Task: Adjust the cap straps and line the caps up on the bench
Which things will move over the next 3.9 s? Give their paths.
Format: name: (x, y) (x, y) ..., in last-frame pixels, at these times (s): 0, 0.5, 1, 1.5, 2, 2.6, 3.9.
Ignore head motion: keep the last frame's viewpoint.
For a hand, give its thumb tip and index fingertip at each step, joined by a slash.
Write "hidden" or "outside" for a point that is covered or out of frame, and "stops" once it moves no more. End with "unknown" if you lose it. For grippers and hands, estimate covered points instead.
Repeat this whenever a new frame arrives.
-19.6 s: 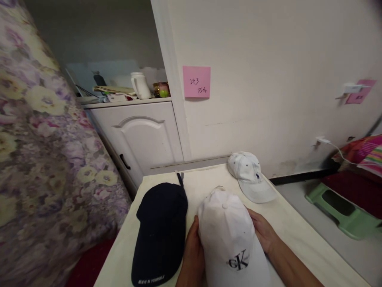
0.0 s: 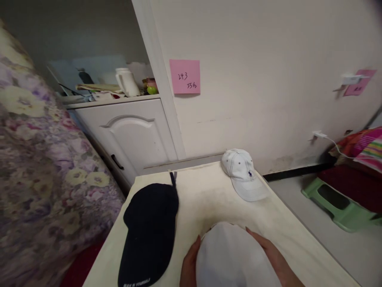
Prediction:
white CK baseball cap: (233, 261) (238, 279) (236, 284) outside outside outside outside
left hand: (204, 236)/(210, 239) (203, 245)/(216, 241) unknown

